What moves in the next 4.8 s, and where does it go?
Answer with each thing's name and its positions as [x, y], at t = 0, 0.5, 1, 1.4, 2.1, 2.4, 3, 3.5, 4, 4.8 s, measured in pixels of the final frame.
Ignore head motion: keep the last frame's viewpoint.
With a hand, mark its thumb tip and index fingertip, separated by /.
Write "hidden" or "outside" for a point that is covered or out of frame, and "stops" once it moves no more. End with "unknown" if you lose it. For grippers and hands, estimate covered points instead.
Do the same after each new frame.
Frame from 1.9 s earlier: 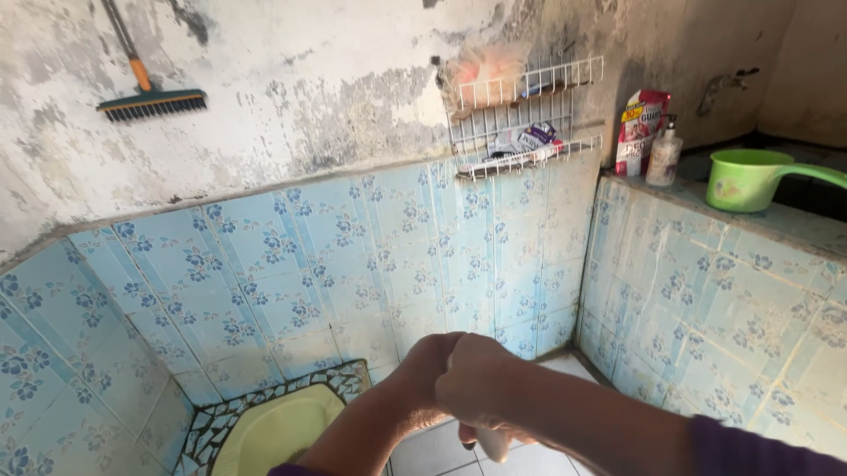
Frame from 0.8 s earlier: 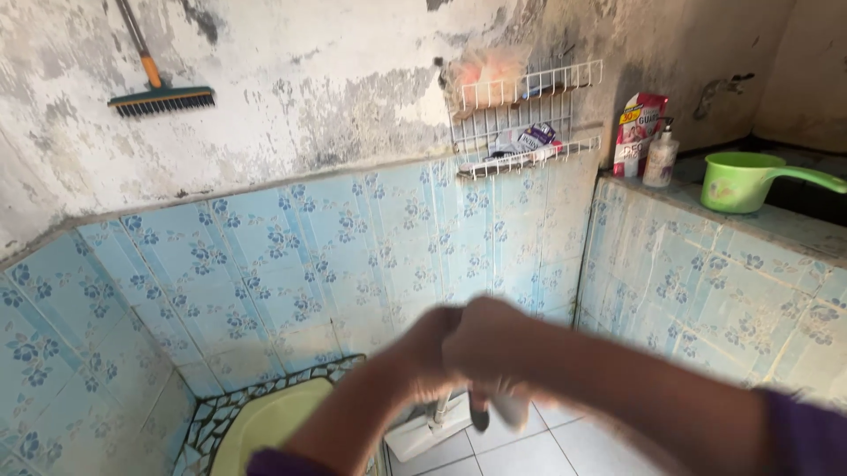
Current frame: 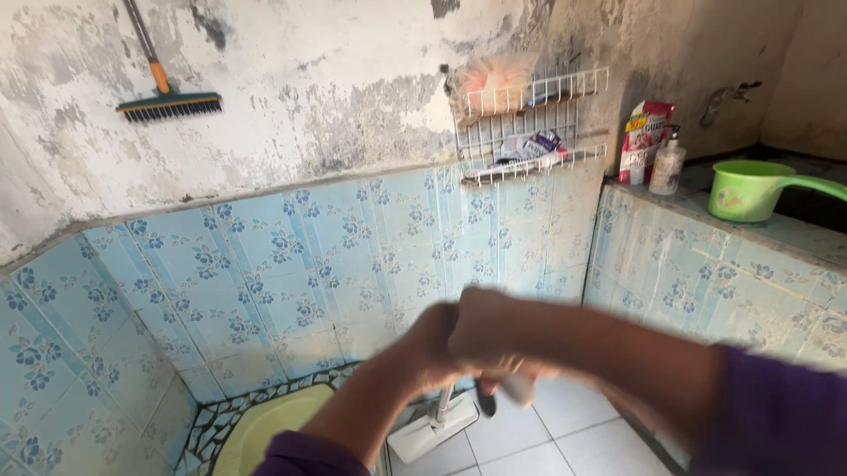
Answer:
white flat spray mop with metal handle: [443, 399] [431, 373] [437, 381] [434, 369] [424, 375] [416, 389] [419, 364] [435, 369] [432, 348] [436, 358]
left hand: [499, 365]/[499, 339] [468, 326]/[470, 304] [484, 344]/[478, 317] [477, 327]/[474, 307] [463, 334]/[460, 301] [432, 356]/[434, 339] [451, 304]/[447, 293] [474, 314]/[468, 293] [457, 254]/[446, 243] [459, 296]/[453, 268]
right hand: [465, 359]/[469, 336] [437, 319]/[439, 314] [453, 332]/[453, 319] [444, 323]/[445, 309] [439, 321]/[440, 314] [397, 347]/[404, 342] [417, 271]/[419, 256] [459, 308]/[446, 290] [425, 263]/[439, 261] [433, 288]/[436, 281]

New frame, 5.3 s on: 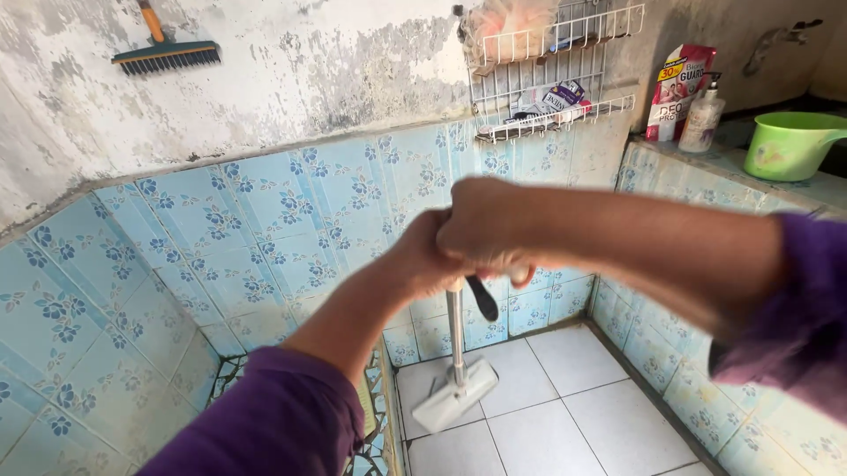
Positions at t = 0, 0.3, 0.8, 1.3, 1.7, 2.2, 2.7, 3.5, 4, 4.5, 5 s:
white flat spray mop with metal handle: [457, 331] [456, 304] [441, 328] [430, 305] [427, 334] [423, 310] [426, 334] [450, 335] [451, 300] [458, 336] [477, 304]
left hand: [490, 270]/[482, 246] [487, 236]/[476, 213] [471, 274]/[463, 249] [449, 242]/[442, 219] [446, 288]/[436, 266] [439, 235]/[427, 225] [447, 272]/[436, 264] [446, 285]/[438, 271] [475, 223]/[469, 203] [471, 294]/[465, 276] [513, 243]/[511, 220]
right hand: [457, 247]/[466, 250] [445, 206]/[458, 220] [431, 262]/[428, 250] [412, 220]/[420, 224] [386, 264]/[399, 252] [385, 208]/[401, 213] [383, 246]/[400, 244] [411, 275]/[416, 262] [420, 182]/[437, 197] [420, 280]/[435, 285] [469, 223]/[479, 212]

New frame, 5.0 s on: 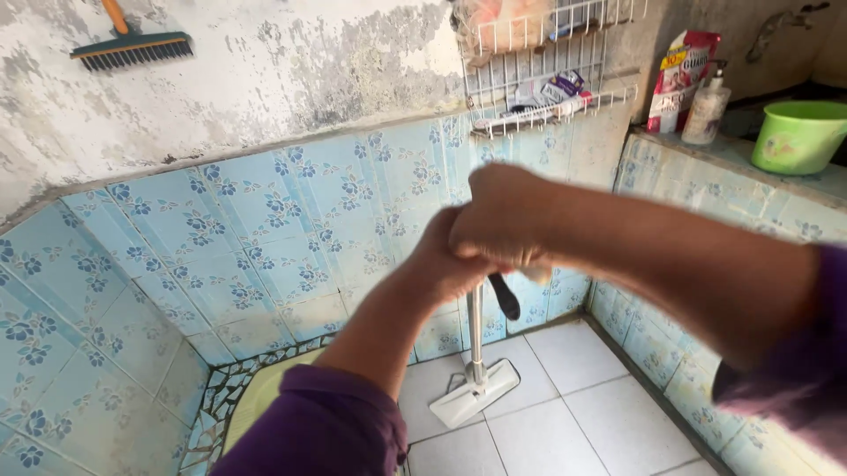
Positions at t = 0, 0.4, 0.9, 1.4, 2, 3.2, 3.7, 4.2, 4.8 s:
white flat spray mop with metal handle: [475, 331] [460, 348] [449, 329] [431, 362] [429, 353] [445, 367] [463, 345] [474, 365] [455, 352]
left hand: [514, 259]/[510, 231] [488, 289]/[483, 272] [468, 256]/[461, 243] [452, 303]/[432, 248] [439, 298]/[403, 227] [458, 309]/[472, 272] [513, 291]/[534, 266] [540, 340]/[560, 303] [504, 269]/[492, 229]
right hand: [465, 242]/[475, 226] [447, 314]/[446, 278] [426, 241]/[428, 234] [394, 292]/[416, 302] [359, 287]/[359, 281] [400, 292]/[412, 319] [490, 223]/[490, 265] [517, 301]/[524, 326] [455, 229]/[476, 271]

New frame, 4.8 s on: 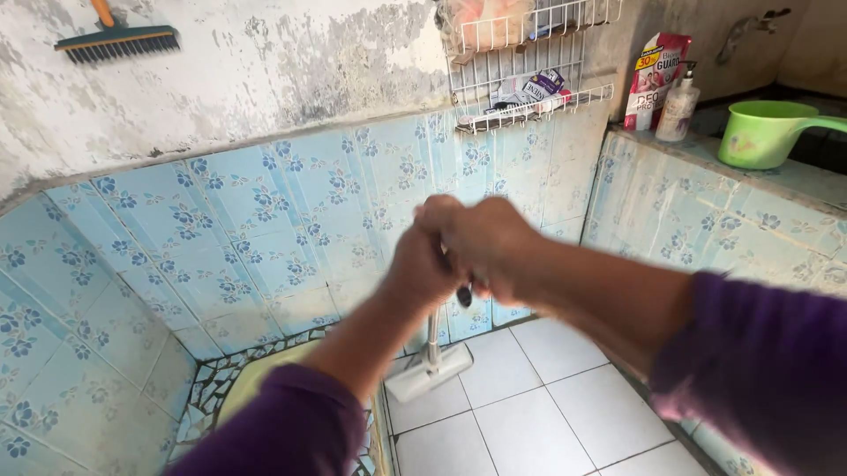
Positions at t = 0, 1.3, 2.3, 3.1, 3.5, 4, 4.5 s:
white flat spray mop with metal handle: [433, 331] [443, 365] [435, 358] [434, 359] [421, 337] [449, 372] [447, 399]
left hand: [479, 255]/[469, 218] [530, 302]/[487, 253] [509, 293]/[470, 234] [489, 314]/[458, 255] [469, 274]/[434, 215] [501, 390]/[450, 327] [499, 353]/[470, 283]
right hand: [432, 216]/[451, 254] [491, 274]/[490, 274] [475, 253]/[479, 252] [474, 262]/[477, 259] [426, 217]/[423, 213] [457, 340]/[456, 341] [471, 298]/[471, 305]

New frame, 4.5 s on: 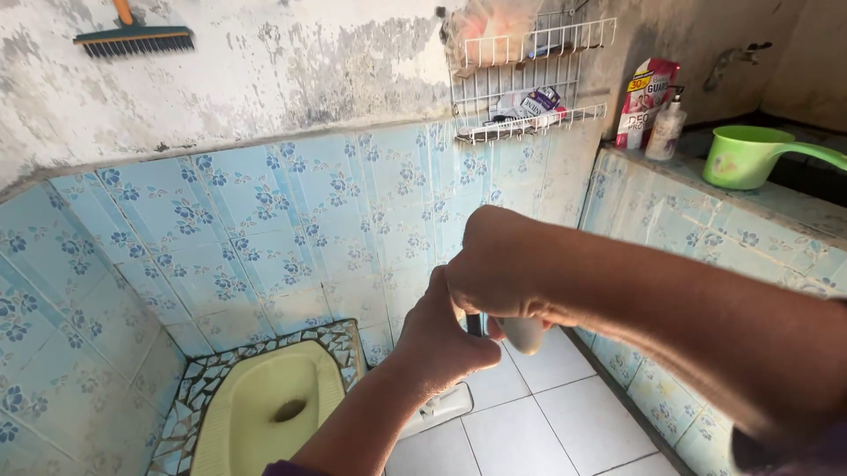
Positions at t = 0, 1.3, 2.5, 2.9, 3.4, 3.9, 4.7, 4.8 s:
white flat spray mop with metal handle: [443, 390] [452, 423] [412, 385] [417, 372] [411, 384] [433, 380] [431, 370] [430, 373]
left hand: [493, 349]/[467, 284] [486, 404]/[460, 333] [451, 351]/[448, 311] [451, 354]/[424, 291] [473, 333]/[426, 265] [468, 372]/[427, 313] [459, 377]/[428, 304] [453, 381]/[427, 307]
right hand: [470, 293]/[469, 302] [446, 402]/[444, 382] [428, 303]/[433, 297] [410, 324]/[419, 321] [429, 285]/[441, 289] [415, 339]/[429, 340] [408, 324]/[411, 325] [411, 343]/[415, 343]

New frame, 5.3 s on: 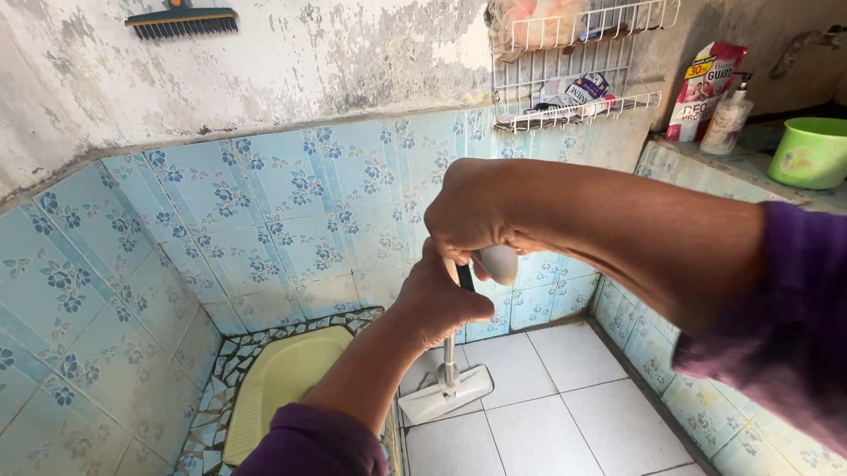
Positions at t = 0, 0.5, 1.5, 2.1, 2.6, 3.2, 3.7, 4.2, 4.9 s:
white flat spray mop with metal handle: [449, 350] [451, 360] [444, 357] [463, 350] [454, 340] [467, 367] [503, 357] [468, 376] [489, 363]
left hand: [488, 311]/[462, 251] [479, 366]/[463, 304] [483, 334]/[465, 271] [491, 355]/[470, 295] [505, 300]/[485, 275] [544, 337]/[511, 281] [520, 347]/[484, 301] [546, 328]/[504, 263] [542, 353]/[518, 289]
right hand: [468, 256]/[463, 262] [434, 356]/[430, 357] [466, 293]/[463, 296] [453, 324]/[453, 323] [470, 291]/[471, 291] [515, 290]/[519, 292] [499, 318]/[501, 317] [518, 296]/[515, 292] [530, 320]/[521, 309]

